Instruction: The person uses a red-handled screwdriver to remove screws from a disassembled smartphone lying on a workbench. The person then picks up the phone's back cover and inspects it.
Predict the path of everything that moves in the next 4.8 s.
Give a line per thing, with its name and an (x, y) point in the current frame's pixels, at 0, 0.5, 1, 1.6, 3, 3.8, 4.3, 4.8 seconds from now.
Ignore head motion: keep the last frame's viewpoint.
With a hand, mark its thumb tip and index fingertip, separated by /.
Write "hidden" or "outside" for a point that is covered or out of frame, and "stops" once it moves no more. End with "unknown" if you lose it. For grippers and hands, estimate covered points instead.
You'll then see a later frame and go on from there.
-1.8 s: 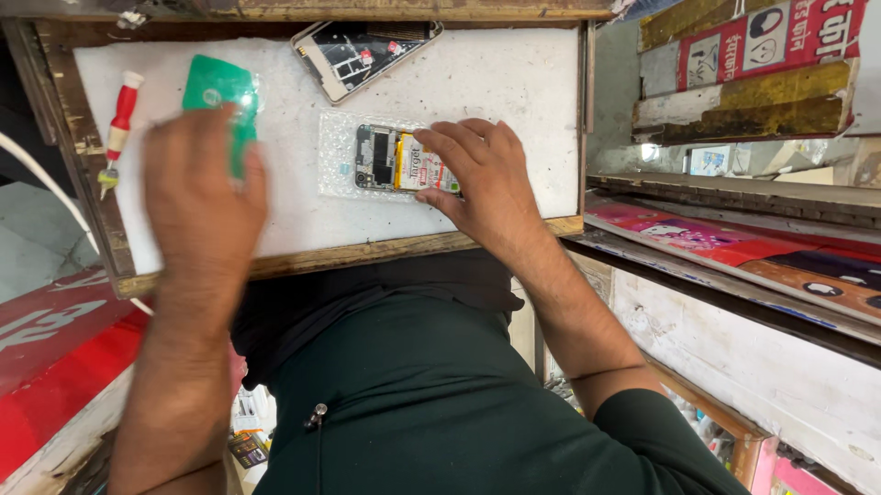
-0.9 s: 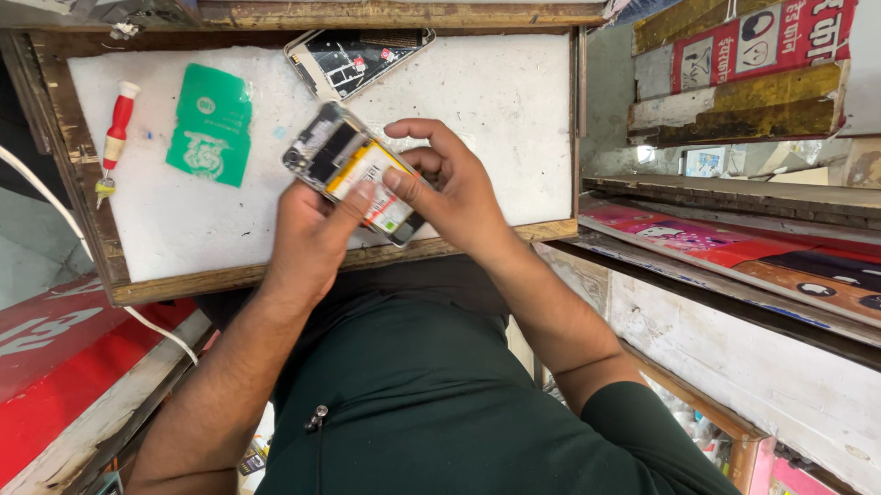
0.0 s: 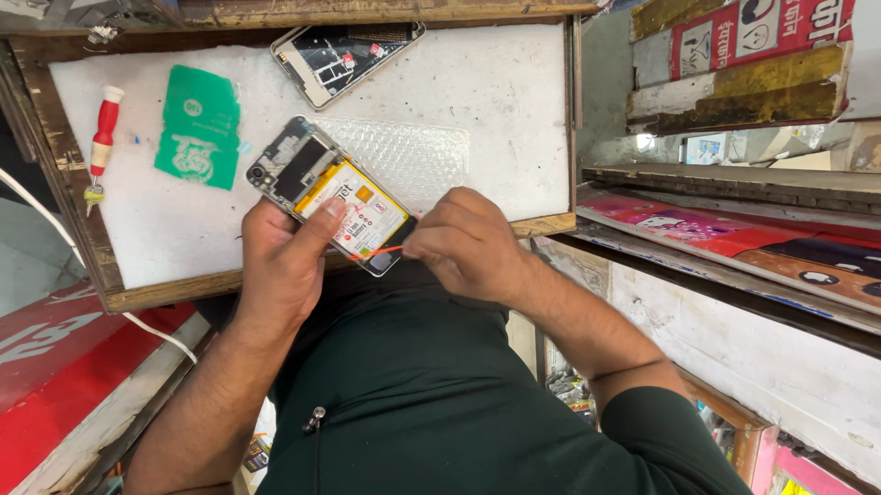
opened smartphone with exposed battery: (335, 195) (301, 142) (404, 173) stops
gold phone back cover: (344, 58) (344, 58) (344, 58) (344, 58) (328, 77) (330, 76) (317, 85) (303, 96)
small red tape strip: (384, 252) (461, 197) (515, 100) stops
left hand: (337, 205)/(343, 183) (305, 152)/(289, 107) (415, 156)/(422, 119) (328, 171)/(318, 137) (329, 98)/(307, 78) (332, 92)/(317, 43) unknown
right hand: (415, 246)/(415, 245) (455, 191)/(463, 202) (528, 95)/(511, 72) (429, 226)/(442, 160) (467, 192)/(464, 162) (464, 192)/(461, 164) (465, 189)/(461, 162) (471, 190)/(469, 165)

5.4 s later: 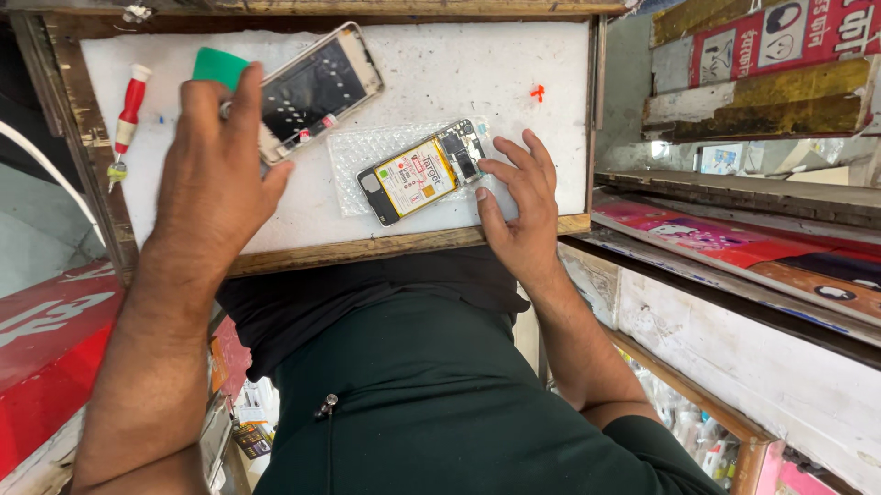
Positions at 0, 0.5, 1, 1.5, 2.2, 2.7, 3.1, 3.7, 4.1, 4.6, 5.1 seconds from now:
gold phone back cover: (311, 91) (334, 85) (318, 61) (370, 27) (353, 39) (362, 44) (357, 46) (351, 43) stops
left hand: (291, 174)/(255, 70) (261, 113)/(285, 74) (275, 88)/(273, 84) (286, 93)/(280, 88) (258, 89)/(250, 90) (346, 69)/(344, 67) (357, 66)/(355, 66) (358, 80)/(362, 73) (348, 79)/(367, 72) (352, 79)/(368, 70) (370, 82)/(368, 77)
right hand: (485, 192)/(483, 167) (449, 123)/(441, 86) (380, 42)/outside (418, 14)/outside (412, 33)/(414, 6) (415, 27)/outside (410, 38)/(412, 1) (400, 46)/(406, 5) (400, 51)/(409, 14) (403, 49)/(408, 14) (406, 50)/(413, 8)

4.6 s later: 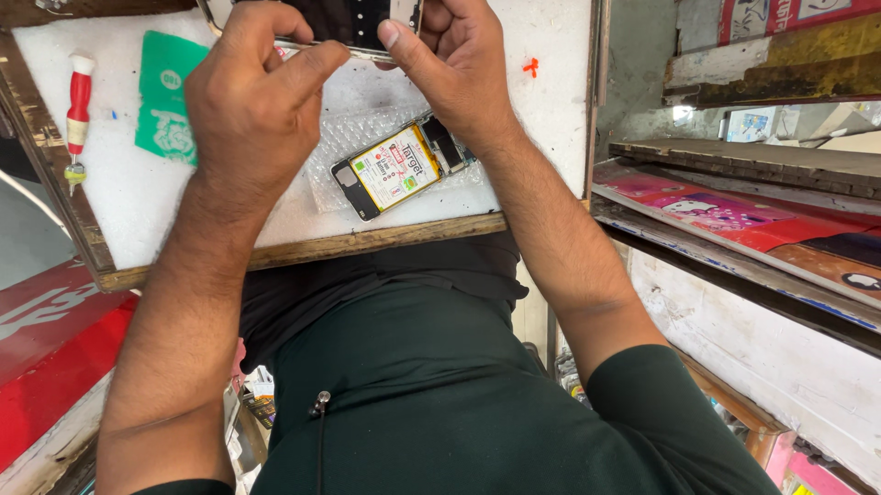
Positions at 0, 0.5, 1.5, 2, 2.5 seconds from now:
opened smartphone with exposed battery: (401, 166) (401, 166) (401, 166) (416, 155) (316, 144)
gold phone back cover: (322, 19) (318, 20) (321, 13) (342, 3) outside
left hand: (325, 56)/(341, 46) (347, 58)/(342, 54) (335, 53)/(350, 37) (410, 198)/(388, 107) (308, 163)/(312, 120)

